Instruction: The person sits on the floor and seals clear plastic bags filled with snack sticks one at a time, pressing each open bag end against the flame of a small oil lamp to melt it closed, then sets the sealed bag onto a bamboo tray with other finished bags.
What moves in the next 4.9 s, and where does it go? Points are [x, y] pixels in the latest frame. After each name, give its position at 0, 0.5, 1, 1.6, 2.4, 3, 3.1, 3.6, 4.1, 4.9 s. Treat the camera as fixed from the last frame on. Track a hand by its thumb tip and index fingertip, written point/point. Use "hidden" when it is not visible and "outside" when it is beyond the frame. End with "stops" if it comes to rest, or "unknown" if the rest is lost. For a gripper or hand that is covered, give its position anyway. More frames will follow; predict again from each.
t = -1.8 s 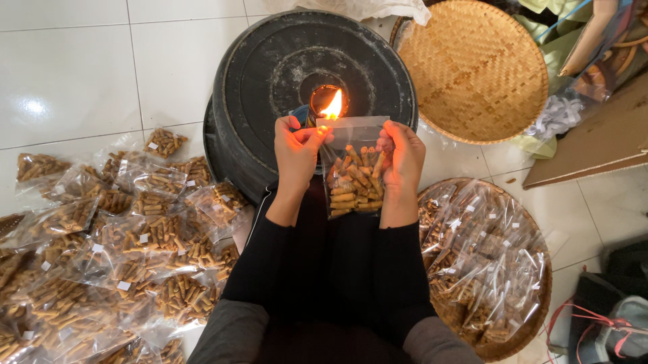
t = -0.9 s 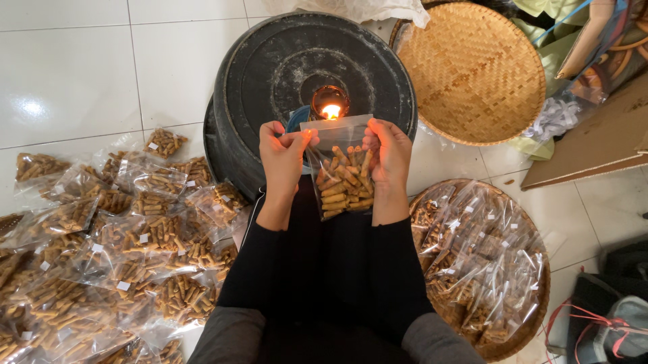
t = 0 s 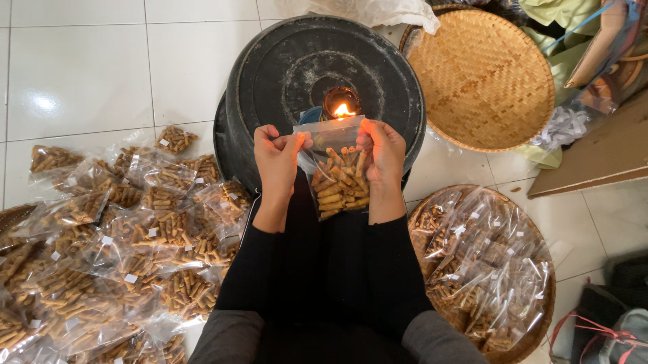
clear plastic bag of snack sticks: [337, 170] [330, 173] [331, 172] [345, 170] [366, 170] [395, 194] [399, 207] [393, 243] [379, 240] [382, 252]
left hand: [297, 134]/[278, 132] [287, 137]/[268, 135] [290, 135]/[271, 134] [311, 128]/[291, 126] [336, 127]/[321, 122] [375, 158]/[356, 156] [377, 180]/[357, 176] [354, 232]/[332, 239] [345, 233]/[323, 240] [360, 229]/[362, 225]
right hand: [370, 121]/[367, 122] [364, 123]/[358, 124] [366, 124]/[360, 123] [380, 123]/[379, 126] [402, 127]/[400, 128] [441, 157]/[440, 156] [449, 176]/[450, 175] [382, 299]/[374, 224] [451, 244]/[452, 202] [405, 231]/[410, 230]

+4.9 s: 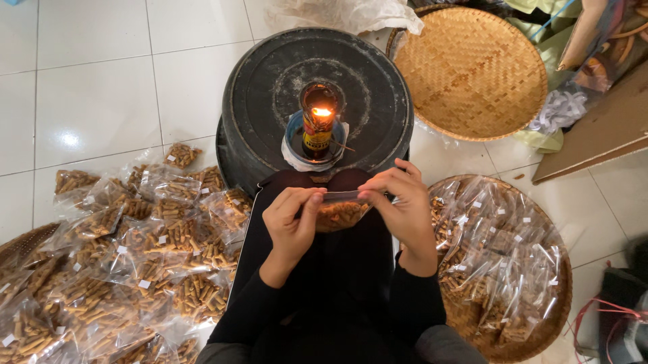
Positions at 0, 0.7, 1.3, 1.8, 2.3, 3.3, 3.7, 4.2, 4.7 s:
clear plastic bag of snack sticks: [340, 211] [335, 212] [309, 180] hidden hidden hidden hidden hidden hidden
clear plastic bag of snack sticks: hidden hidden hidden [490, 252] [487, 244] [330, 289] [325, 238] [333, 205] [325, 213]
left hand: [318, 192]/[320, 188] [327, 198]/[311, 180] [259, 187]/[254, 185] unknown
right hand: [361, 192]/[365, 191] [368, 192]/[369, 191] [431, 190]/[432, 186] [501, 241]/[509, 249] [505, 254]/[506, 252] [377, 303]/[336, 236] [360, 212]/[321, 178] [352, 166]/[312, 160] [357, 192]/[343, 187]

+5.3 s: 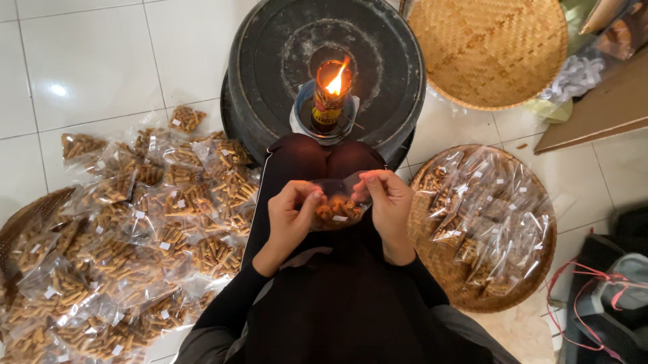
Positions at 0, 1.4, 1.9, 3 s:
clear plastic bag of snack sticks: [336, 205] [324, 197] [325, 206] [316, 214]
left hand: [316, 190]/[314, 191] [312, 159]/[314, 154] [327, 170]/[323, 166] [316, 177]/[312, 175]
right hand: [372, 176]/[364, 177] [344, 158]/[343, 156] [340, 165]/[339, 168] [328, 176]/[330, 173]

